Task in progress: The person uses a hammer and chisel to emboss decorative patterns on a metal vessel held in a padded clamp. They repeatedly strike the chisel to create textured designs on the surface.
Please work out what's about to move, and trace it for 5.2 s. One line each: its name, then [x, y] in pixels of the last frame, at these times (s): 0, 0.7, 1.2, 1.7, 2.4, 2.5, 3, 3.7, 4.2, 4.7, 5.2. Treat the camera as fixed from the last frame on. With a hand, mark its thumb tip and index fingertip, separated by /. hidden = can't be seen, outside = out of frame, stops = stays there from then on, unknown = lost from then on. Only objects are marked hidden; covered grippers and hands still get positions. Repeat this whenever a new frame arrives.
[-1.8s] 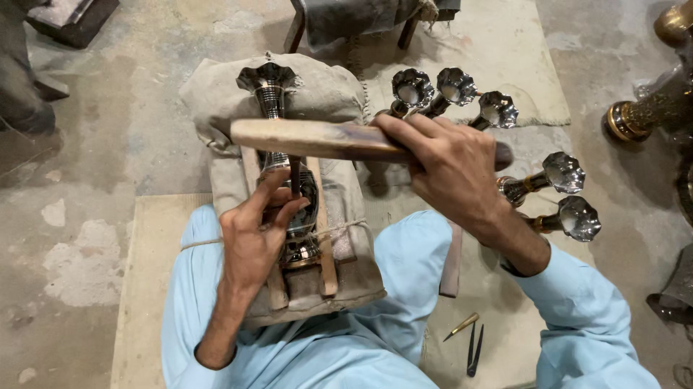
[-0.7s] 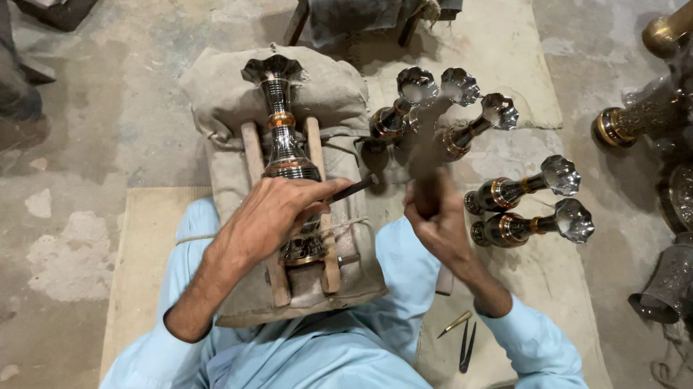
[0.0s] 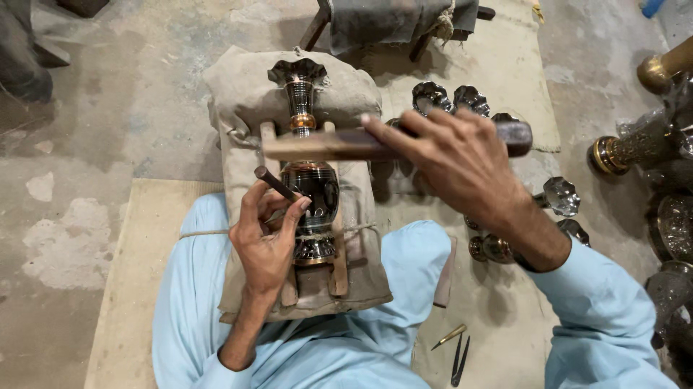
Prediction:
wooden mallet stick: [395, 144] [342, 138] [373, 149] [385, 144] [454, 197] [416, 189] [408, 149] [389, 131] [374, 139] [416, 146] [384, 189]
dark metal chisel: [281, 188] [280, 187] [295, 191] [323, 186] [347, 202] [347, 198] [335, 184] [287, 186] [270, 205] [267, 188] [336, 179]
left hand: [302, 200]/[273, 176] [299, 201]/[271, 178] [305, 202]/[284, 178] [318, 203]/[321, 165] [320, 215]/[352, 186] [323, 213]/[350, 183] [321, 204]/[331, 170] [297, 204]/[278, 176] [292, 211]/[257, 194] [288, 204]/[260, 182] [318, 200]/[334, 165]
right hand: [407, 150]/[374, 115] [361, 135]/[319, 90] [390, 148]/[357, 103] [426, 177]/[409, 125] [444, 204]/[454, 182] [443, 203]/[444, 172] [449, 168]/[439, 127] [392, 132]/[342, 106] [345, 142]/[280, 125] [390, 159]/[353, 118] [418, 214]/[404, 178]

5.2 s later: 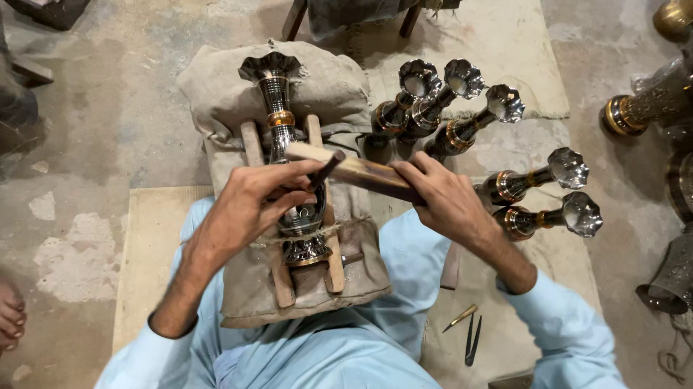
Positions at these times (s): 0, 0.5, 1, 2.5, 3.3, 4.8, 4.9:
wooden mallet stick: [379, 178] [401, 183] [391, 136] [386, 124] [306, 108] [365, 146] [370, 118]
dark metal chisel: [323, 175] [331, 187] [323, 173] [260, 182] [268, 179] [315, 175] [315, 174]
left hand: [306, 199]/[319, 161] [311, 204]/[333, 173] [311, 197]/[318, 160] [287, 194]/[254, 176] [290, 194]/[259, 172] [301, 200]/[306, 161] [302, 201]/[306, 162]
right hand: [416, 201]/[398, 165] [424, 199]/[430, 169] [428, 161]/[425, 130] [401, 121]/[357, 98] [362, 119]/[319, 71] [408, 165]/[394, 134] [404, 161]/[401, 128]

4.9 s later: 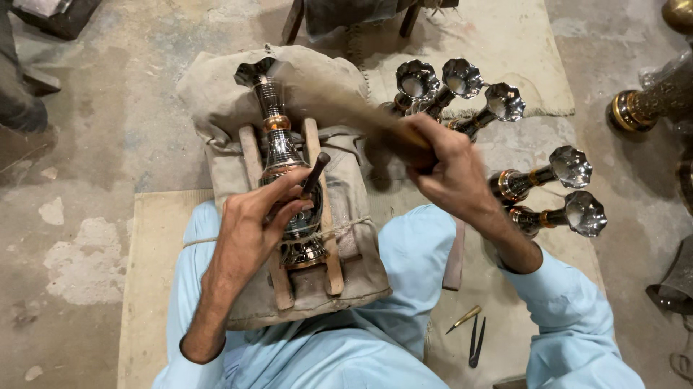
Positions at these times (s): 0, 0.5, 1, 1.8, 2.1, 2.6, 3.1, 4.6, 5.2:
wooden mallet stick: [368, 119] [376, 141] [374, 151] [362, 88] [366, 82] [387, 82] [432, 109] [416, 96] [316, 30]
dark metal chisel: [313, 176] [279, 168] [282, 124] [294, 129] [296, 129] [302, 131] [317, 146] [304, 130] [264, 128]
left hand: [301, 203]/[304, 165] [287, 186]/[277, 149] [292, 156]/[277, 118] [299, 163]/[287, 120] [300, 165]/[290, 121] [302, 167]/[300, 124] [307, 173]/[318, 130] [302, 163]/[299, 118] [286, 160]/[261, 124]
right hand: [404, 162]/[399, 128] [429, 175]/[408, 141] [407, 172]/[382, 129] [413, 105]/[374, 62] [409, 116]/[384, 68] [417, 131]/[404, 91] [434, 169]/[426, 130] [438, 122]/[421, 66] [348, 29]/[287, 8]

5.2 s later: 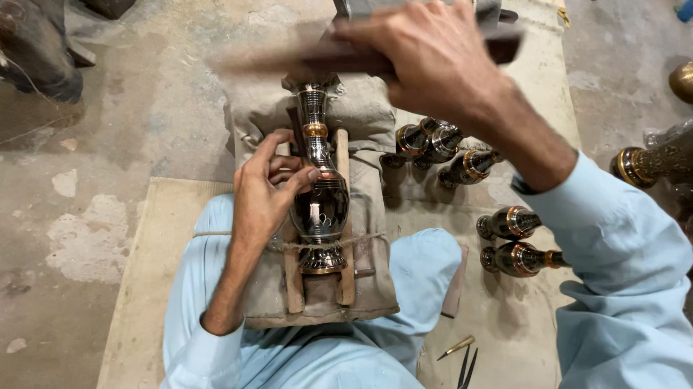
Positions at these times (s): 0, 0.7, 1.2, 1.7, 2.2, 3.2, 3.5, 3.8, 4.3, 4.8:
wooden mallet stick: [368, 58] [342, 61] [392, 76] [386, 77] [380, 79] [392, 109] [383, 71] [380, 98] [414, 118] [425, 155]
dark metal chisel: [299, 138] [272, 153] [281, 144] [297, 145] [295, 146] [290, 149] [291, 149] [293, 148] [329, 148] [355, 157]
left hand: [315, 171]/[296, 134] [305, 174]/[270, 148] [306, 174]/[280, 140] [312, 176]/[292, 140] [312, 178]/[291, 145] [313, 176]/[282, 144] [315, 177]/[285, 145] [315, 177]/[288, 148] [332, 181]/[321, 138] [340, 186]/[351, 145]
right hand: [397, 61]/[346, 35] [361, 60]/[314, 43] [409, 87]/[360, 48] unknown

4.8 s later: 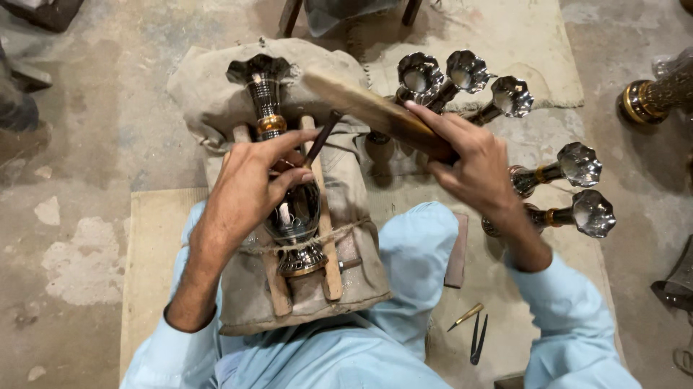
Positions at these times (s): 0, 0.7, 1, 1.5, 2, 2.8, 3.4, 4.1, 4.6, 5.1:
wooden mallet stick: [401, 125] [413, 180] [394, 193] [419, 95] [391, 105] [341, 57] [284, 54] [375, 95] [381, 88] [384, 106]
dark metal chisel: [321, 140] [322, 158] [284, 136] [295, 141] [291, 144] [260, 148] [238, 159] [262, 144] [270, 144] [282, 149]
left hand: [310, 174]/[315, 127] [305, 181]/[325, 142] [290, 173]/[278, 124] [295, 177]/[290, 131] [293, 180]/[280, 134] [282, 177]/[254, 141] [273, 180]/[236, 159] [279, 176]/[253, 142] [283, 179]/[260, 141] [288, 182]/[272, 140]
right hand: [437, 162]/[421, 107] [420, 207]/[422, 165] [410, 220]/[395, 175] [436, 142]/[428, 84] [424, 126]/[384, 76] [384, 83]/[318, 33] [340, 69]/[271, 18] [396, 104]/[351, 72] [401, 102]/[355, 52] [415, 128]/[385, 76]

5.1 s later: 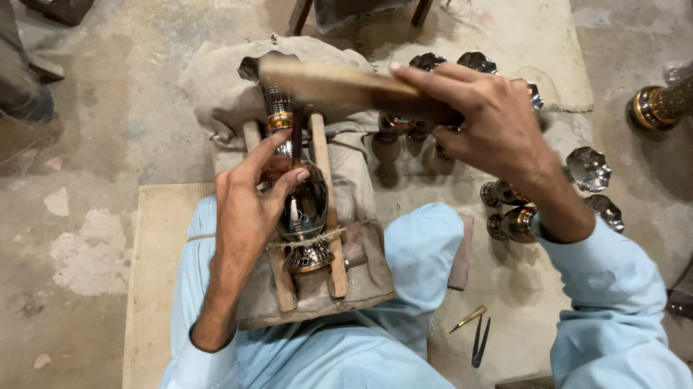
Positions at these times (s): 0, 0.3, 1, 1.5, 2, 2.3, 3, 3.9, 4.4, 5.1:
wooden mallet stick: [401, 97] [419, 90] [467, 190] [416, 179] [350, 149] [358, 157] [401, 169] [431, 105] [335, 85] [418, 156]
dark metal chisel: [297, 139] [302, 138] [340, 170] [269, 139] [249, 173] [247, 175] [318, 156] [306, 149] [270, 158] [333, 163]
left hand: [302, 173]/[287, 130] [307, 173]/[296, 128] [317, 190]/[342, 153] [279, 162]/[270, 119] [254, 200]/[251, 165] [253, 200]/[246, 163] [313, 177]/[319, 130] [305, 176]/[299, 135] [295, 175]/[259, 147] [313, 188]/[331, 150]
right hand: [431, 121]/[403, 67] [436, 132]/[419, 81] [443, 204]/[456, 180] [410, 216]/[412, 168] [344, 182]/[328, 135] [355, 199]/[341, 125] [406, 208]/[416, 165] [446, 145]/[439, 87] [393, 120]/[356, 47] [435, 181]/[448, 129]

